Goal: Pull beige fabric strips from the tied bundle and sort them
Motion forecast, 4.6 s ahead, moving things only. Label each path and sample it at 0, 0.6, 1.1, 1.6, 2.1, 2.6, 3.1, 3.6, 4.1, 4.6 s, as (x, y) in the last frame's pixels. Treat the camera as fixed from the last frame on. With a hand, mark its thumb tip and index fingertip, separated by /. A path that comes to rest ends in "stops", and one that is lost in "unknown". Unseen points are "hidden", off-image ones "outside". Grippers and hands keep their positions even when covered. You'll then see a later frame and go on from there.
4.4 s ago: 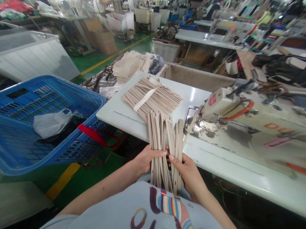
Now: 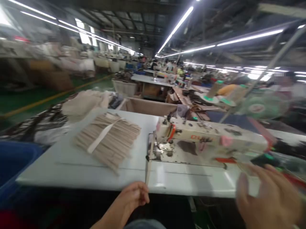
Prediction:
bunch of beige fabric strips: hidden hidden (107, 131) (110, 133) (128, 125) (125, 130) (134, 132) (121, 166) (119, 170) (119, 172)
left hand: (138, 190)/(145, 190) (89, 207)/(99, 201) (99, 192)/(106, 182) (118, 167)/(120, 148) (122, 162)/(122, 148) (127, 145)/(123, 137) (105, 141)/(109, 144) (116, 172)/(118, 171) (115, 175)/(118, 174) (114, 179)/(115, 179)
right hand: (236, 171)/(247, 161) (103, 159)/(113, 137) (112, 146)/(114, 140) (128, 142)/(128, 139) (143, 144)/(144, 137) (128, 152)/(132, 148) (133, 152)/(135, 152) (119, 185)/(122, 182) (118, 190)/(123, 178) (118, 191)/(122, 184)

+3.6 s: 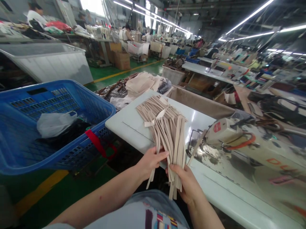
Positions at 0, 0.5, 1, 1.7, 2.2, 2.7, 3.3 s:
bunch of beige fabric strips: (172, 149) (170, 152) (169, 153) (168, 153) (169, 154) (171, 156) (171, 159)
left hand: (170, 152)/(168, 153) (169, 154)/(167, 154) (166, 157)/(164, 157) (168, 159)/(165, 157) (169, 156)/(166, 158) (164, 158)/(165, 154) (175, 163)/(171, 161)
right hand: (169, 164)/(169, 162) (169, 167)/(169, 160) (168, 168)/(168, 164) (168, 167)/(168, 162) (170, 169)/(169, 164) (172, 169)/(170, 166) (174, 173)/(171, 165)

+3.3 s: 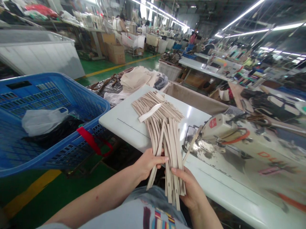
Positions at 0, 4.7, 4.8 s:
bunch of beige fabric strips: (167, 155) outside (230, 226)
right hand: (171, 168)/(168, 160) outside outside

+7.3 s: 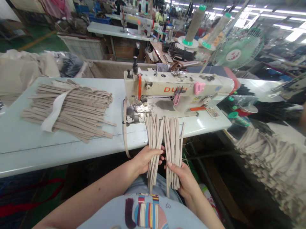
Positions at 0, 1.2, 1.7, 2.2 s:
bunch of beige fabric strips: (165, 149) (164, 149) (147, 149) hidden
left hand: (165, 151)/(164, 150) (167, 159)/(167, 155) (146, 189)/(153, 179) outside
right hand: (168, 162)/(167, 159) (167, 162)/(167, 158) (183, 156)/(184, 155) (96, 107)/(94, 100)

